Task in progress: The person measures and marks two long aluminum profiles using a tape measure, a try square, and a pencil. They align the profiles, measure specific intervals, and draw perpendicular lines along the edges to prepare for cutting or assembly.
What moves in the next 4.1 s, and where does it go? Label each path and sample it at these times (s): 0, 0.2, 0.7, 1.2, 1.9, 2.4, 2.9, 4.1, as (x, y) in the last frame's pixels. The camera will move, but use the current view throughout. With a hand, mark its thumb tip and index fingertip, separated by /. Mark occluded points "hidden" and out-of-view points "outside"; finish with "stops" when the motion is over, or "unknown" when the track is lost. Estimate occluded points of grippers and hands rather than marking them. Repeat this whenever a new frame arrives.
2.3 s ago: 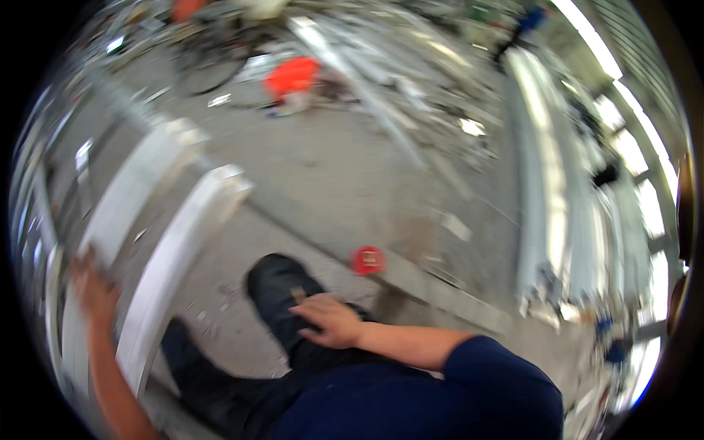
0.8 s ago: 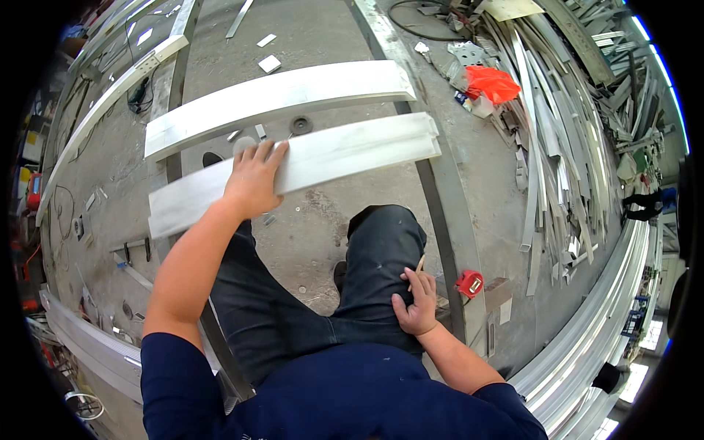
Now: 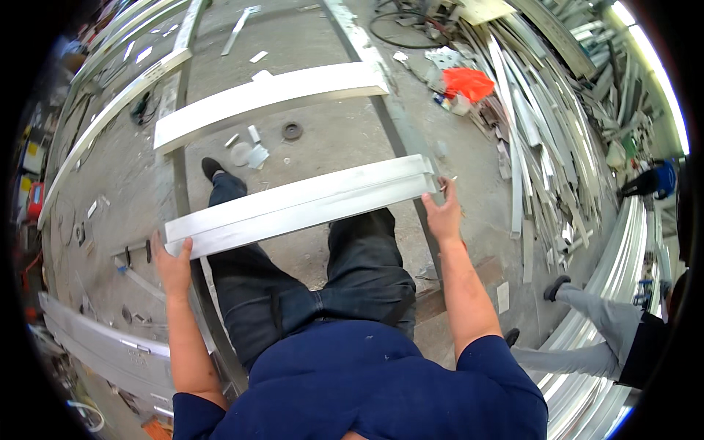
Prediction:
single aluminum tube with pencil marks: (269, 99) (269, 99) (269, 99) (269, 99) (269, 99) (269, 99) (269, 99) (295, 154)
short wooden pencil: (449, 183) (447, 180) (444, 179) (447, 179) (443, 172) (447, 172) (385, 158) (379, 162)
left hand: (192, 238)/(161, 228) (199, 246)/(175, 239) (191, 247)/(179, 235) (192, 247)/(180, 234) (187, 248)/(175, 235) (197, 254)/(182, 238) (211, 173)/(196, 157) (297, 160)/(279, 151)
right hand: (427, 198)/(443, 181) (433, 191)/(448, 174) (429, 188)/(442, 171) (426, 195)/(441, 173) (424, 202)/(437, 172) (432, 200)/(440, 172) (371, 198)/(379, 156) (349, 198)/(372, 152)

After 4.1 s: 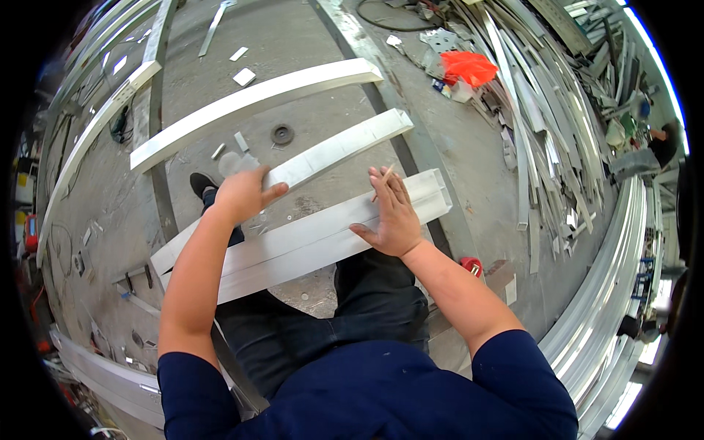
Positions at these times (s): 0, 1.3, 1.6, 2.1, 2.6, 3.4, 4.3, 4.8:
pair of aluminum square tubes: (310, 243) (266, 254) (262, 249) (264, 250) (260, 252) (272, 241) (334, 219) (328, 220)
single aluminum tube with pencil marks: (284, 176) (266, 215) (263, 212) (265, 211) (261, 213) (272, 205) (314, 184) (310, 184)
short wooden pencil: (383, 183) (370, 156) hidden hidden hidden hidden hidden hidden
left hand: (287, 187)/(265, 175) (180, 283)/(166, 277) (184, 279)/(174, 265) (183, 280)/(175, 264) (184, 285)/(176, 276) (193, 286)/(187, 282) (289, 269)/(287, 192) (291, 265)/(289, 189)
right hand: (352, 225)/(374, 173) (354, 193)/(360, 161) (306, 197)/(311, 176) (308, 198)/(316, 180) (309, 210)/(302, 172) (311, 220)/(309, 171) (494, 305)/(514, 288) (491, 323)/(496, 312)

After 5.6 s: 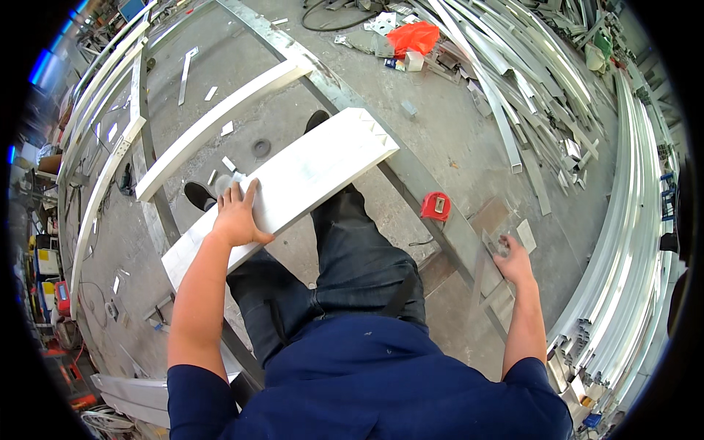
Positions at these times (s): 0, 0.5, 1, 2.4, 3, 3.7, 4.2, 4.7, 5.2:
pair of aluminum square tubes: (284, 191) (290, 199) (293, 207) (294, 209) (293, 213) (295, 215) (290, 211) (283, 206) (284, 212)
single aluminum tube with pencil marks: (264, 172) (272, 179) hidden (276, 192) (277, 193) (278, 194) (275, 187) stops
right hand: (496, 256)/(501, 236) (400, 171)/(403, 149) (386, 160)/(388, 146) (387, 159)/(389, 144) (387, 159)/(390, 143) (390, 159)/(394, 143) (387, 162)/(383, 127) (353, 187)/(311, 134) (384, 162)/(379, 124)

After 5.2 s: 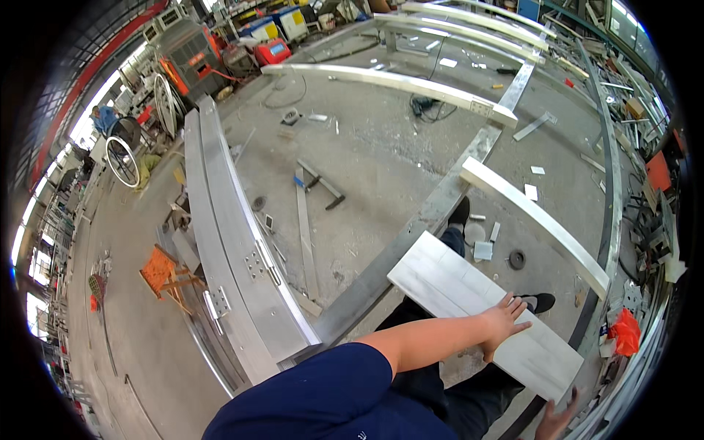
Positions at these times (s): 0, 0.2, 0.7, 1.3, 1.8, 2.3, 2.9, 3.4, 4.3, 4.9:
pair of aluminum square tubes: (482, 319) (494, 329) (511, 330) (512, 340) stops
single aluminum tube with pencil marks: (498, 296) (511, 311) (531, 311) (532, 321) stops
triangular metal try square: hidden hidden outside outside (523, 423) (555, 354) (560, 361) stops
short wooden pencil: hidden hidden hidden hidden hidden (550, 428) hidden hidden hidden (576, 395)
left hand: (484, 361)/(531, 321) (484, 361)/(530, 320) (468, 334)/(522, 304) (505, 439)/(548, 410) (517, 413)/(539, 387) (567, 339)/(566, 322) (568, 339)/(568, 325) (567, 339)/(570, 325) (550, 376)/(578, 332) (551, 379)/(577, 331)
right hand: (550, 402)/(576, 387) outside outside outside (543, 422)/(559, 414) (549, 425)/(549, 422) (543, 409)/(538, 408) (544, 401)/(539, 401) (544, 402)/(540, 400) (585, 386)/(573, 386)

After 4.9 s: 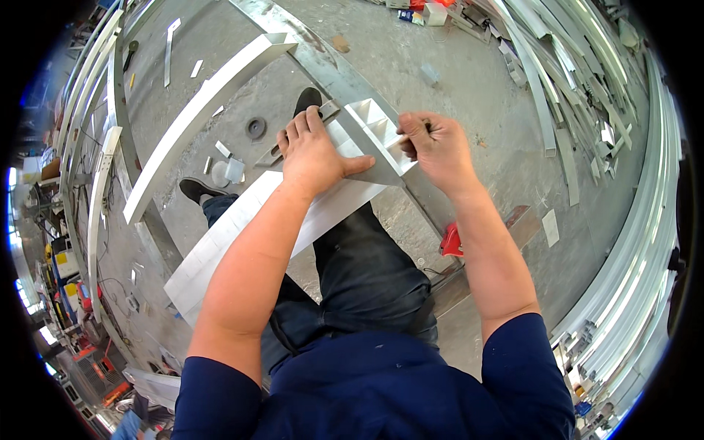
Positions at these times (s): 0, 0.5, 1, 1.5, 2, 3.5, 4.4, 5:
triangular metal try square: (341, 152) (342, 153) (342, 153) (336, 150) (303, 173) (307, 176) (308, 177) (314, 176)
short wooden pencil: (416, 130) (384, 131) (413, 165) hidden hidden hidden (406, 207) (353, 152)
left hand: (367, 162)/(309, 108) (370, 165)/(312, 110) (371, 162)/(311, 108) (325, 132)/(307, 110) (283, 151)/(277, 136) (287, 158)/(280, 139) (321, 176)/(285, 131) (337, 189)/(286, 130)
right hand: (401, 115)/(396, 130) (379, 133)/(379, 128) (404, 167)/(405, 163) (424, 197)/(418, 198) (361, 209)/(363, 221) (365, 210)/(368, 217) (398, 172)/(390, 192) (342, 154)/(344, 151)

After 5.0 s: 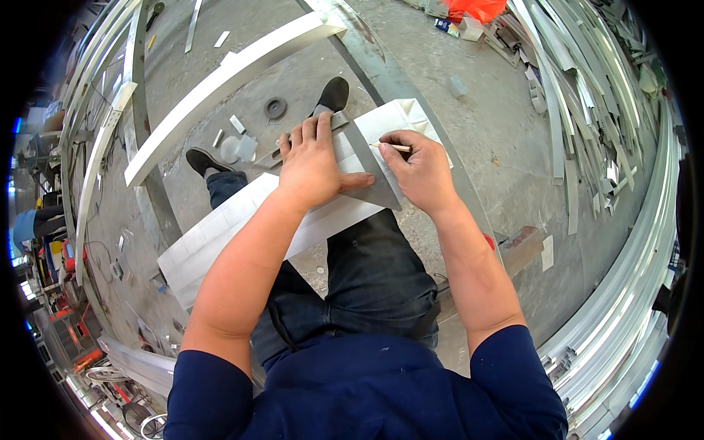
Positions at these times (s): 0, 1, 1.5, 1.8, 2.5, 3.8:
triangular metal try square: (345, 165) (321, 168) (302, 183) (307, 183) (309, 183) (318, 183)
short wooden pencil: (393, 147) hidden hidden hidden hidden (353, 173)
left hand: (367, 182)/(323, 113) (314, 138)/(304, 117) (295, 155)/(288, 139) (296, 155)/(291, 136) (296, 156)/(290, 136) (337, 190)/(292, 131)
right hand: (382, 147)/(383, 145) (418, 229)/(417, 228) (358, 228)/(356, 230) (360, 226)/(358, 230) (362, 226)/(360, 230) (347, 177)/(344, 165)

